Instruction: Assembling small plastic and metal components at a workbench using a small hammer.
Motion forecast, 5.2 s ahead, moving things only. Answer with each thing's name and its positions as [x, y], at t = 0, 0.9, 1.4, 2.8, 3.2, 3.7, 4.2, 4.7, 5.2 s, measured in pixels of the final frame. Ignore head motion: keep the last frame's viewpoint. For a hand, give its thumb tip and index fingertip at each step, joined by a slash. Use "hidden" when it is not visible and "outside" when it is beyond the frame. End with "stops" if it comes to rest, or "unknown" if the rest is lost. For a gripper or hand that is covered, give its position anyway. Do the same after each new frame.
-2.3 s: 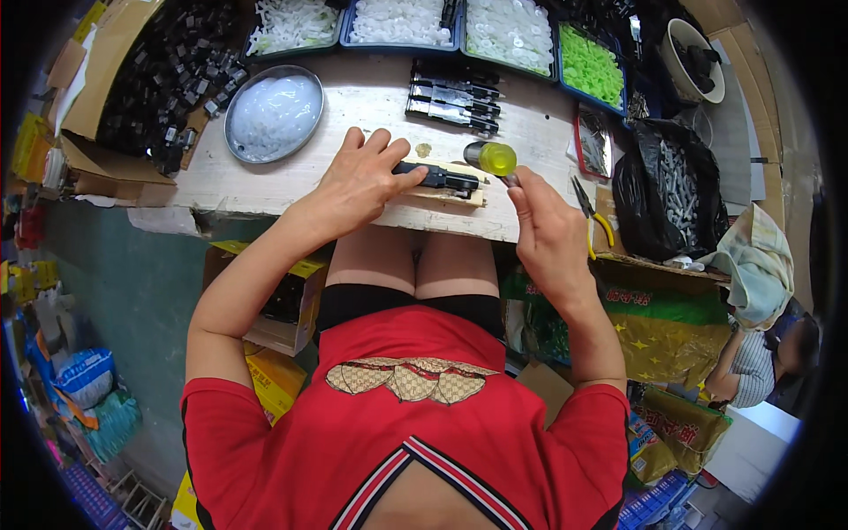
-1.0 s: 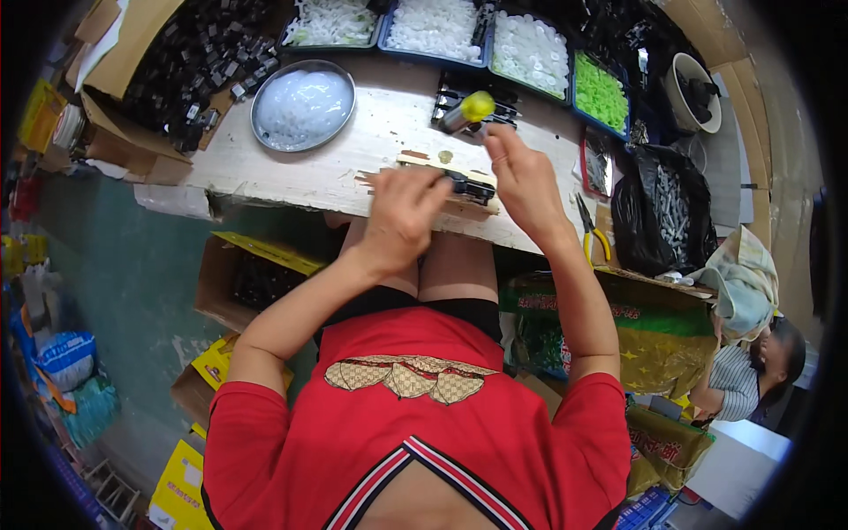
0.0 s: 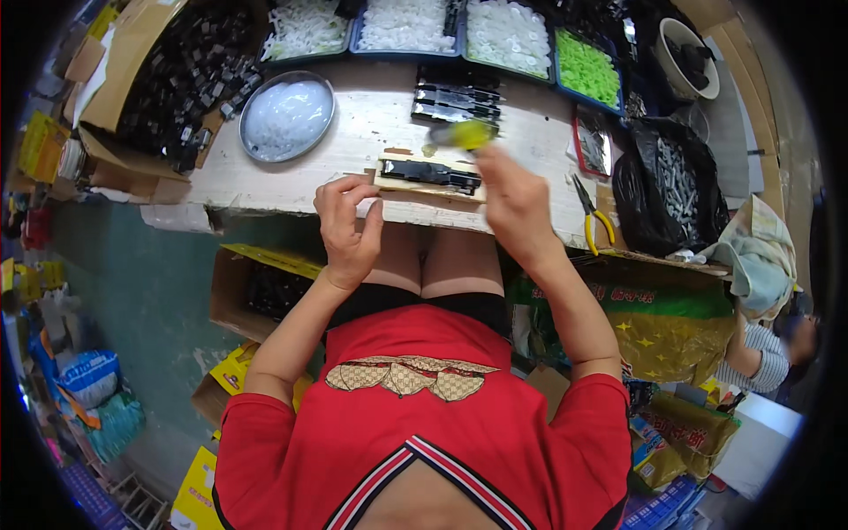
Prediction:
small hammer with yellow and black head: [480, 146] [552, 174] stops
black plastic assembly with closed cover: [431, 175] [411, 199] [436, 225] [458, 239] [442, 242] [432, 244] [435, 237] [443, 252] [447, 226]
short white plastic rod: hidden hidden [455, 222] [571, 157] [533, 183] [449, 242] [452, 233] hidden hidden
left hand: [379, 204]/[376, 189] [399, 172]/[406, 148] [434, 242]/[441, 216] [456, 253]/[464, 236] [445, 265]/[454, 244] [442, 263]/[444, 243] [440, 252]/[436, 237] [440, 263]/[430, 254] [433, 240]/[441, 217]
right hand: [470, 171]/[472, 161] [498, 184]/[499, 182] [468, 223]/[469, 219] [574, 175]/[574, 175] [507, 225]/[505, 220] [459, 247]/[458, 238] [459, 238]/[465, 234] [468, 251]/[468, 247] [493, 226]/[490, 223]

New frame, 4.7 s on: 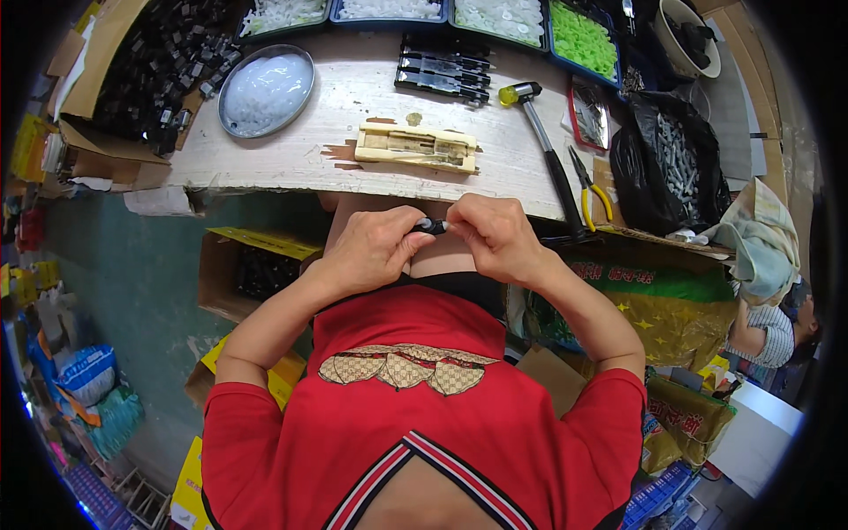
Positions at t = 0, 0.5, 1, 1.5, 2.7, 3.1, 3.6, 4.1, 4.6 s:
black plastic assembly with closed cover: [429, 227] [432, 198] [449, 112] [440, 103] stops
open black plastic housing: outside outside outside outside [422, 143] [392, 145] [409, 141] stops
small black plastic block: hidden hidden hidden hidden hidden [353, 125] [374, 139] stops
left hand: [427, 239]/[416, 230] [418, 214]/[427, 189] [439, 112]/[445, 108] [306, 111]/[301, 101] [205, 132]/[198, 126] [344, 122]/[349, 116] [376, 130]/[371, 131] [381, 71]/[371, 66] [392, 16]/[392, 2]
right hand: [456, 226]/[457, 221] [484, 199]/[481, 195] [518, 148]/[516, 144] outside [384, 173]/[377, 138] [401, 159]/[401, 136] [405, 154]/[406, 137] [547, 110]/[546, 98] [598, 130]/[595, 126]

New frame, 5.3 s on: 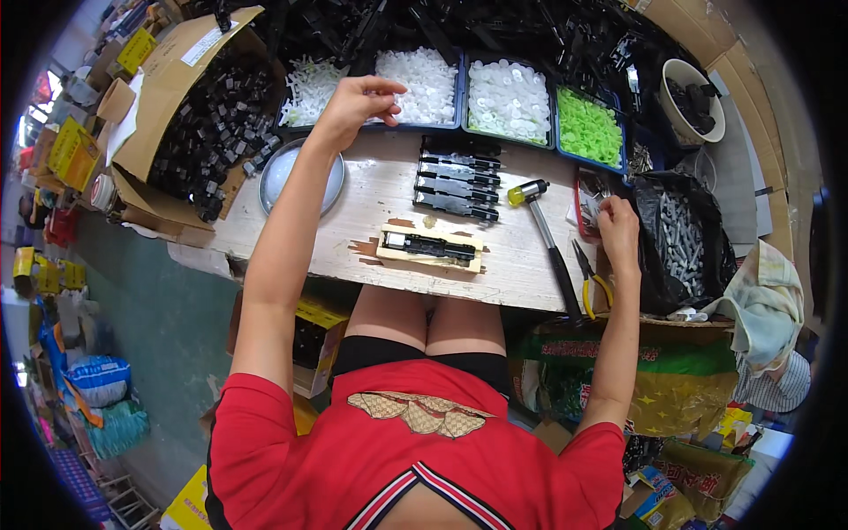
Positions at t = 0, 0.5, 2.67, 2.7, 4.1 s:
small white plastic gear: [396, 98] [426, 227] [410, 231] [410, 231] hidden
left hand: [393, 101]/[403, 91] [420, 229]/[427, 215] [405, 233]/[407, 221] [405, 234]/[407, 222] [501, 116]/[505, 103]
right hand: [608, 212]/[606, 205] [470, 231]/[468, 225] [422, 238]/[423, 235] [422, 238]/[423, 235] [606, 207]/[605, 200]

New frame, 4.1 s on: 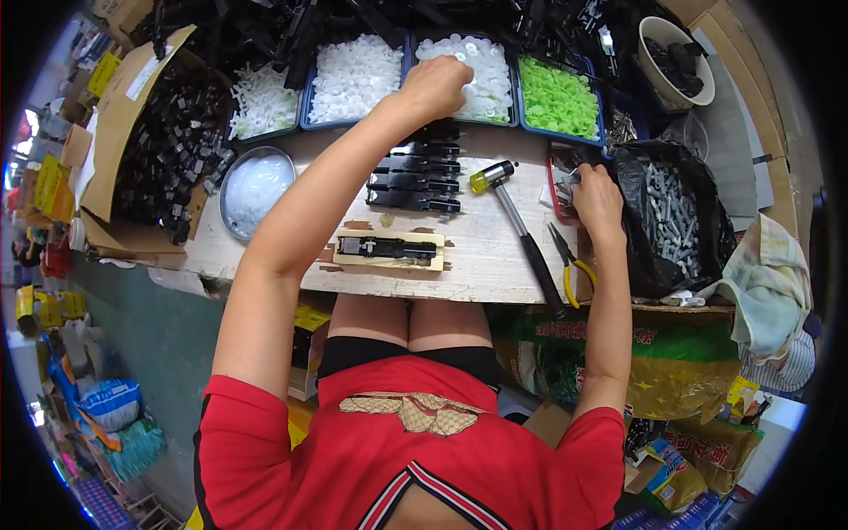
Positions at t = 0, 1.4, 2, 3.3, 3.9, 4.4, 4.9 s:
left hand: [458, 96]/[463, 81] [385, 242]/[403, 248] [378, 264]/[389, 253] [381, 253]/[382, 235] [556, 133]/[558, 122] [541, 102]/[543, 90] [383, 218]/[395, 203]
right hand: [587, 183]/[585, 175] [409, 251]/[410, 248] [392, 253]/[391, 253] [453, 228]/[450, 222] [574, 199]/[575, 192] [576, 189]/[572, 186] [590, 185]/[589, 181]

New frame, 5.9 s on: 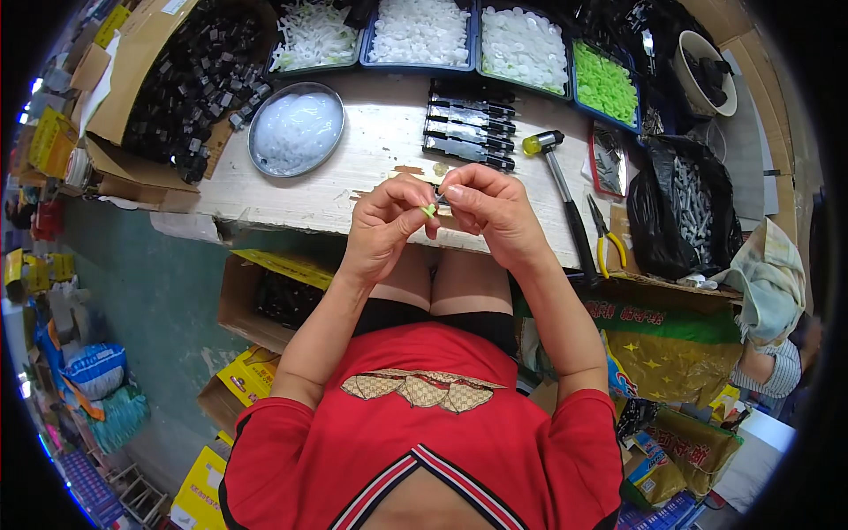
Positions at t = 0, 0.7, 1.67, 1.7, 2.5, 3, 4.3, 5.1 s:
small green plastic gear: [429, 211] [428, 208] [432, 207] [432, 207] [438, 196] hidden [441, 197] [441, 197]
left hand: [420, 212]/[419, 204] [417, 213]/[416, 205] [419, 211]/[422, 201] [419, 210]/[422, 200] [428, 199]/[426, 188] [433, 203]/[433, 195] [327, 51]/[320, 42] [315, 33]/[321, 17]
right hand: [452, 189]/[445, 189] [451, 186]/[444, 185] [444, 201]/[435, 198] [444, 202]/[435, 198] [459, 197]/[460, 194] [452, 202]/[452, 196] [684, 213]/[689, 199] [693, 215]/[699, 201]

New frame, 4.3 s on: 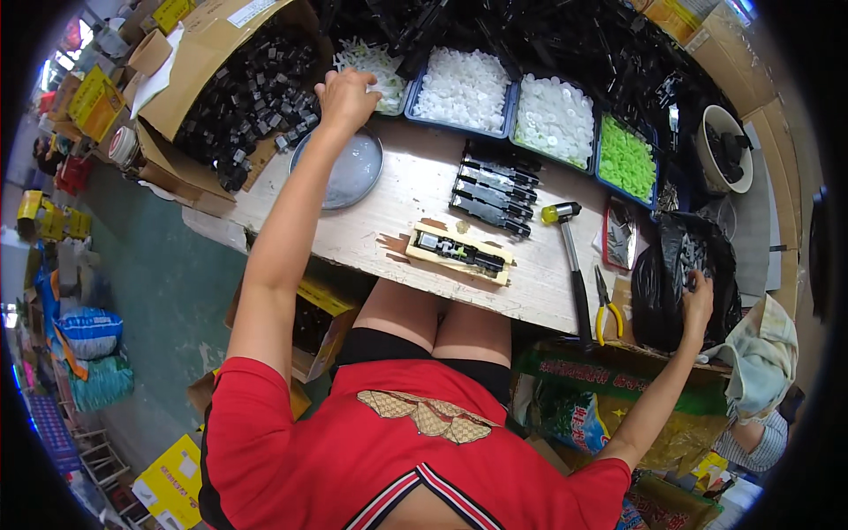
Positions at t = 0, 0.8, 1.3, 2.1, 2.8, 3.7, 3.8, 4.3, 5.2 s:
small grey plastic cylinder: hidden hidden hidden [661, 257] [582, 248] [454, 244] [452, 245] [455, 258] [485, 251]
thin white plastic plunger: hidden [366, 61] [334, 82] hidden hidden [435, 241] [436, 242] [443, 259] [464, 247]
left hand: [377, 94]/[372, 83] [369, 73]/[376, 58] [333, 96]/[331, 91] [323, 189]/[322, 187] [313, 193]/[314, 188] [429, 236]/[439, 229] [432, 239]/[441, 231] [445, 244]/[453, 247] [458, 258]/[464, 241]
right hand: [688, 288]/[695, 274] [697, 290]/[705, 276] [695, 283]/[705, 280] [665, 270]/[671, 267] [584, 263]/[587, 249] [479, 261]/[475, 248] [480, 262]/[473, 250] [485, 276]/[474, 262] [503, 267]/[503, 253]

